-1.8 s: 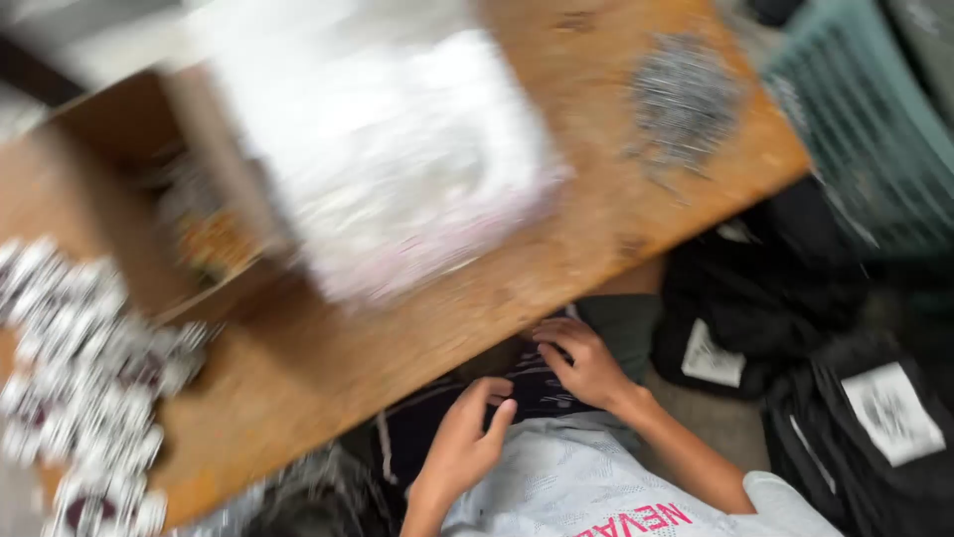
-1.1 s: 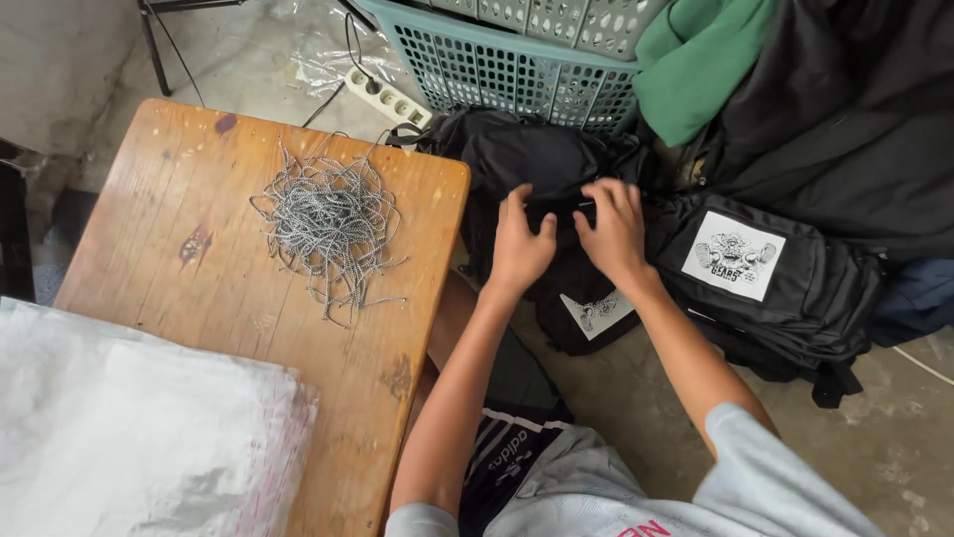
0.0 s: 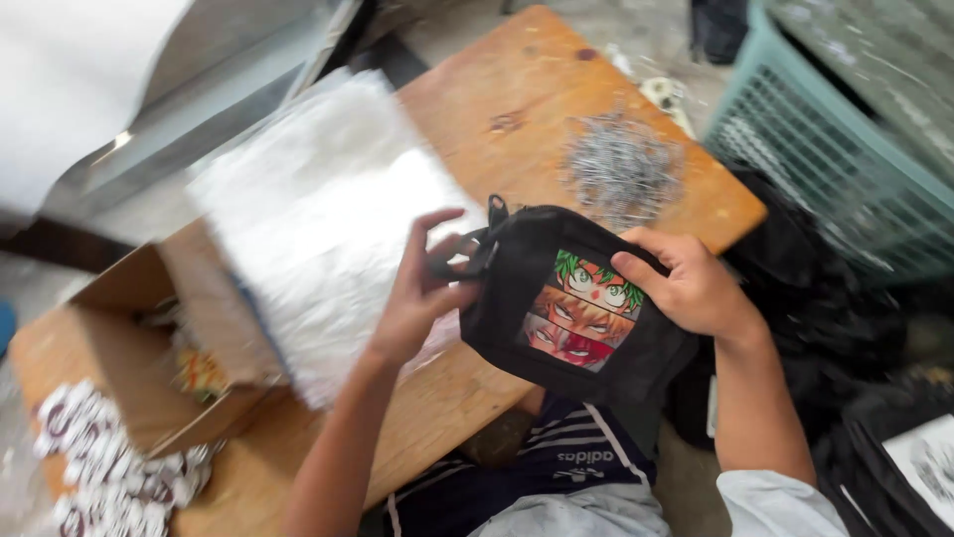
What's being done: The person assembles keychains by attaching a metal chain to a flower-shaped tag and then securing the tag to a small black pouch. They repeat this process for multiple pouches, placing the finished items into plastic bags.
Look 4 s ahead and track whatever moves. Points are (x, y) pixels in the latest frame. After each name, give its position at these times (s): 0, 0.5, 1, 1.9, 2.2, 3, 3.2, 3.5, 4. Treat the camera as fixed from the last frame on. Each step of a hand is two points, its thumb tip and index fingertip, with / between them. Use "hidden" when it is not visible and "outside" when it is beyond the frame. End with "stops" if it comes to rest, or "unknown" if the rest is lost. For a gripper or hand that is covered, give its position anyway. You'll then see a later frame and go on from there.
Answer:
black pouch with anime print: (578, 309) (421, 261) (382, 243) (366, 268) stops
flower-shaped tag: hidden hidden hidden hidden hidden (150, 488) (150, 488) (156, 482) outside
left hand: (481, 287)/(460, 216) (340, 291)/(355, 271) (350, 303)/(364, 302) (404, 338)/(384, 360) (344, 375)/(334, 392) outside outside outside outside
right hand: (615, 259)/(603, 257) (408, 153)/(383, 134) (383, 142)/(396, 137) (568, 151)/(574, 157) (554, 108)/(556, 123) outside/(122, 514) (144, 531)/(151, 465) (173, 494)/(163, 437) outside/(157, 516)

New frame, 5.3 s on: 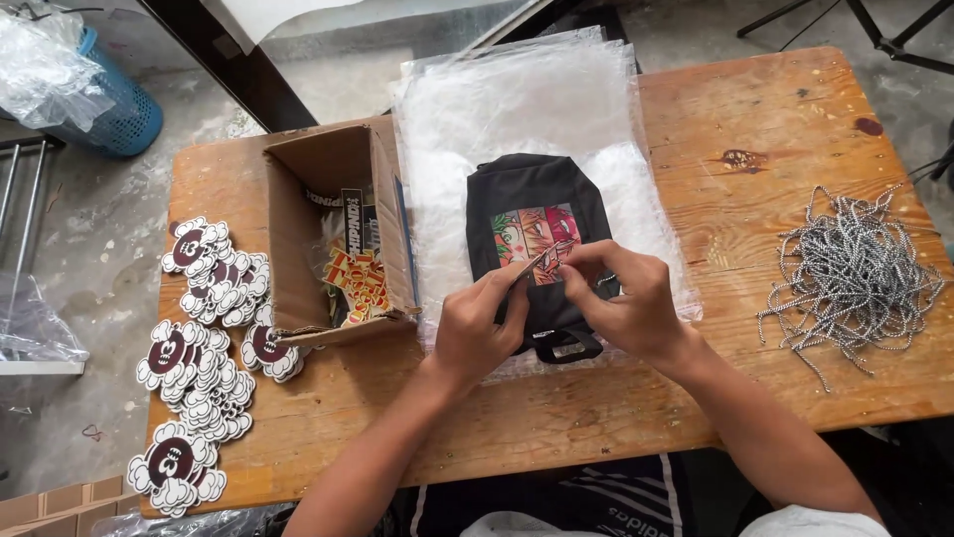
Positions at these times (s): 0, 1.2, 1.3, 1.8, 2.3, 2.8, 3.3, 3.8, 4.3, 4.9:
black-and-white string: (556, 257) (552, 262) (561, 266) (588, 268) (639, 278) hidden hidden hidden (551, 328) (600, 298)
flower-shaped tag: (529, 270) (544, 280) (548, 283) (566, 289) (628, 301) (603, 294) (601, 297) (603, 294) (585, 339) (573, 313)
left hand: (523, 279)/(538, 267) (525, 279)/(545, 270) (531, 282)/(551, 272) (543, 296)/(562, 288) (546, 355)/(564, 323) (544, 325)/(546, 323) (554, 343)/(547, 345) (547, 326)/(549, 330) (532, 330)/(530, 339) (509, 280)/(507, 289)
right hand: (561, 265)/(564, 264) (569, 275)/(553, 265) (577, 273)/(562, 268) (608, 239)/(605, 238) (642, 253)/(647, 264) (579, 340)/(588, 349) (577, 337)/(579, 349) (566, 326)/(569, 334) (573, 329)/(570, 330) (641, 273)/(627, 282)

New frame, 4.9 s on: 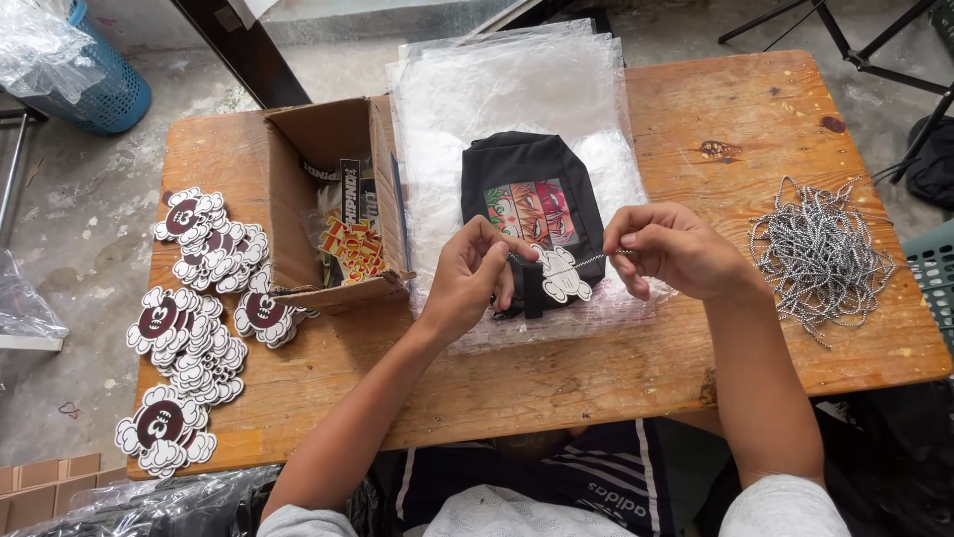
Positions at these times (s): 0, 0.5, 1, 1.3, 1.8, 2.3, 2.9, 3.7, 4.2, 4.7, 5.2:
black-and-white string: (587, 261) (547, 263) (535, 293) (544, 287) (545, 274) (546, 269) (539, 270) (545, 283) stops
flower-shaped tag: (562, 274) (566, 287) (570, 316) (554, 298) (569, 304) (572, 302) (571, 299) (567, 306) stops
left hand: (503, 243)/(501, 251) (529, 254)/(528, 265) (525, 255)/(525, 268) (537, 276)/(533, 288) (539, 261)/(537, 269) (540, 270)/(546, 258) (540, 265)/(540, 262) (537, 273)/(542, 262) (542, 273)/(548, 271) (533, 272)/(538, 280) (550, 270)/(554, 262)
right hand: (625, 239)/(612, 247) (566, 255)/(559, 246) (546, 287)/(548, 289) (552, 290)/(559, 294) (553, 260)/(546, 253) (547, 259)/(540, 247) (545, 264)/(540, 258) (551, 274)/(554, 275) (555, 267)/(552, 274) (562, 273)/(563, 274) (551, 265)/(546, 269)

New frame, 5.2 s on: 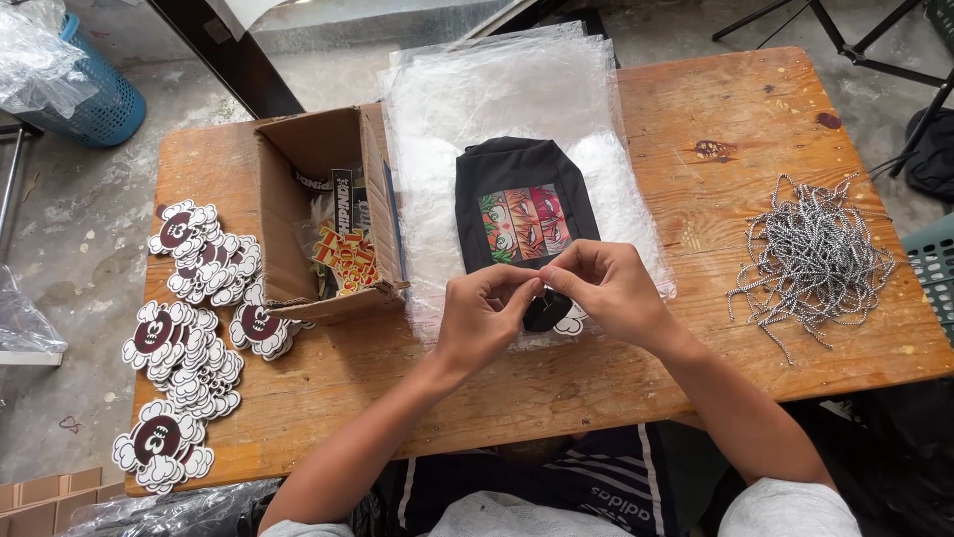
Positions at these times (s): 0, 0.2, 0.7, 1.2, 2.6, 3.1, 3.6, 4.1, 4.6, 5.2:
black pouch with anime print: (525, 222) (525, 222) (525, 222) (525, 222) (525, 222) (525, 222) (525, 222) (525, 222) (547, 209) (603, 236)
black-and-white string: (543, 289) (539, 285) (538, 291) (541, 294) (537, 285) (537, 309) (532, 315) (532, 315) (540, 303) (564, 379)
flower-shaped tag: (568, 313) (567, 311) (563, 321) (568, 303) (564, 301) (567, 293) (567, 282) (525, 261) (533, 259) (545, 299)
left hand: (544, 277)/(547, 268) (532, 279)/(537, 276) (532, 286)/(536, 289) (537, 285)/(537, 283) (536, 279)/(537, 276) (531, 288)/(529, 287) (511, 277)/(502, 284) (509, 260)/(455, 225) (519, 263)/(449, 214) (559, 307)/(539, 313)
right hand: (544, 272)/(539, 276) (548, 262)/(539, 274) (544, 284)/(546, 285) (546, 283)/(546, 284) (555, 266)/(541, 269) (567, 317)/(562, 257) (554, 259)/(534, 248) (559, 243)/(600, 226) (613, 216)/(620, 199) (672, 281)/(685, 265)

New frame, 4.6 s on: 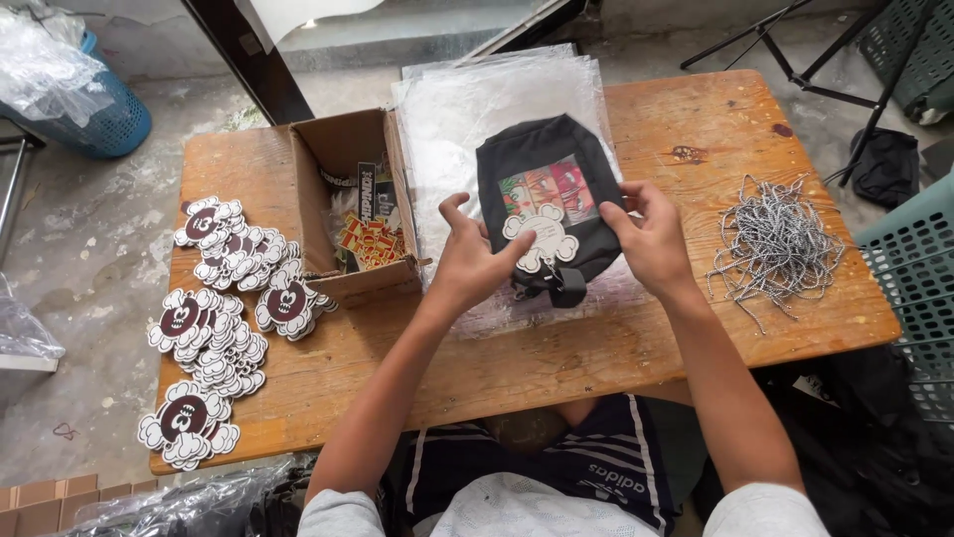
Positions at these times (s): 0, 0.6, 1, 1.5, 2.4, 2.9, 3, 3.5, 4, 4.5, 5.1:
black pouch with anime print: (549, 198) (600, 214) (621, 222) (612, 221) (637, 311) (624, 312) (611, 292) (574, 225) (556, 184) (547, 189) (543, 195)
black-and-white string: (549, 272) (574, 327) (586, 313) (630, 330) (687, 389) (666, 372) (645, 346) (599, 283) (558, 234) (551, 241) (543, 250)
flower-shaped tag: (540, 237) (556, 260) (581, 254) (589, 279) (644, 356) (624, 335) (609, 311) (569, 234) (551, 186) (538, 195) (536, 212)
clear plastic bag: (514, 182) (514, 182) (514, 182) (514, 182) (513, 184) (537, 176) (533, 174) (531, 175) (538, 186) (530, 187) (534, 192)
left hand: (530, 238)/(465, 201) (567, 270)/(549, 279) (568, 261)/(556, 257) (624, 268)/(589, 253) (501, 285)/(499, 280) (533, 273)/(534, 270) (539, 278)/(541, 272) (515, 248)/(519, 238) (512, 280)/(527, 280) (476, 315)/(467, 300) (456, 326)/(450, 322)
right hand: (606, 202)/(611, 189) (660, 246)/(670, 232) (687, 255)/(695, 243) (711, 294)/(662, 243) (678, 347)/(690, 331) (660, 332)/(667, 316) (646, 316)/(654, 303) (611, 253)/(621, 237) (586, 213)/(585, 212) (562, 241)/(583, 223) (553, 301)/(586, 270)

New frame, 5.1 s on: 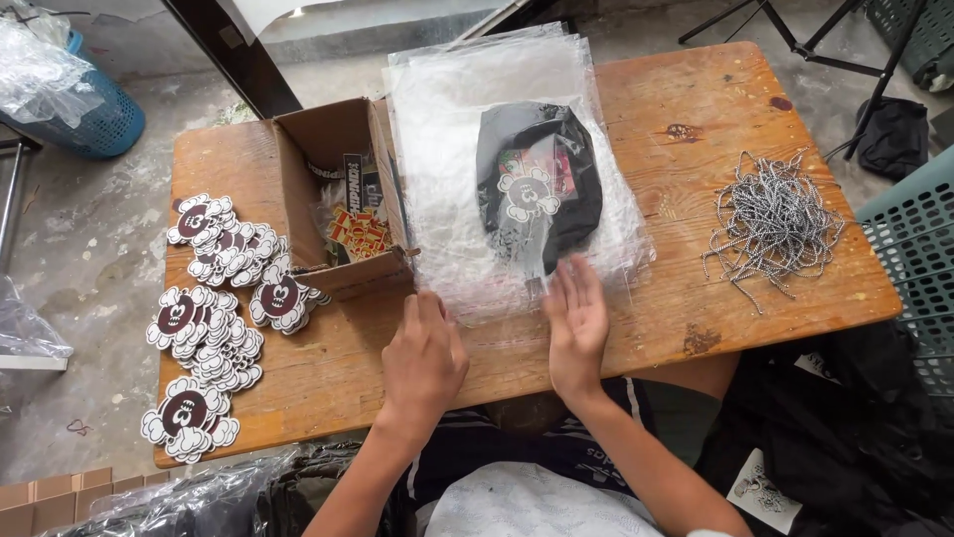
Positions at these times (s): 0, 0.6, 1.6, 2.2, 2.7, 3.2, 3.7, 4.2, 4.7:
clear plastic bag: (519, 182) (516, 187) (507, 198) (473, 197) (473, 197) (503, 189) (510, 186) (513, 185) (516, 198)
black lettered sticker strip: (353, 183) (353, 183) (353, 183) (338, 184) (363, 145) (578, 317) (564, 234) (554, 176) (549, 166)
left hand: (445, 319)/(438, 316) (470, 316)/(472, 304) (428, 318)/(432, 320) (381, 279)/(366, 254) (400, 293)/(386, 277) (497, 286)/(499, 281) (529, 255)/(536, 253) (525, 272)/(529, 270) (464, 346)/(468, 306)
right hand: (540, 292)/(575, 259) (532, 255)/(528, 271) (618, 295)/(602, 288) (358, 191)/(362, 180) (385, 114)/(377, 120) (610, 333)/(613, 328) (526, 294)/(531, 263) (502, 288)/(537, 293) (567, 356)/(586, 299)

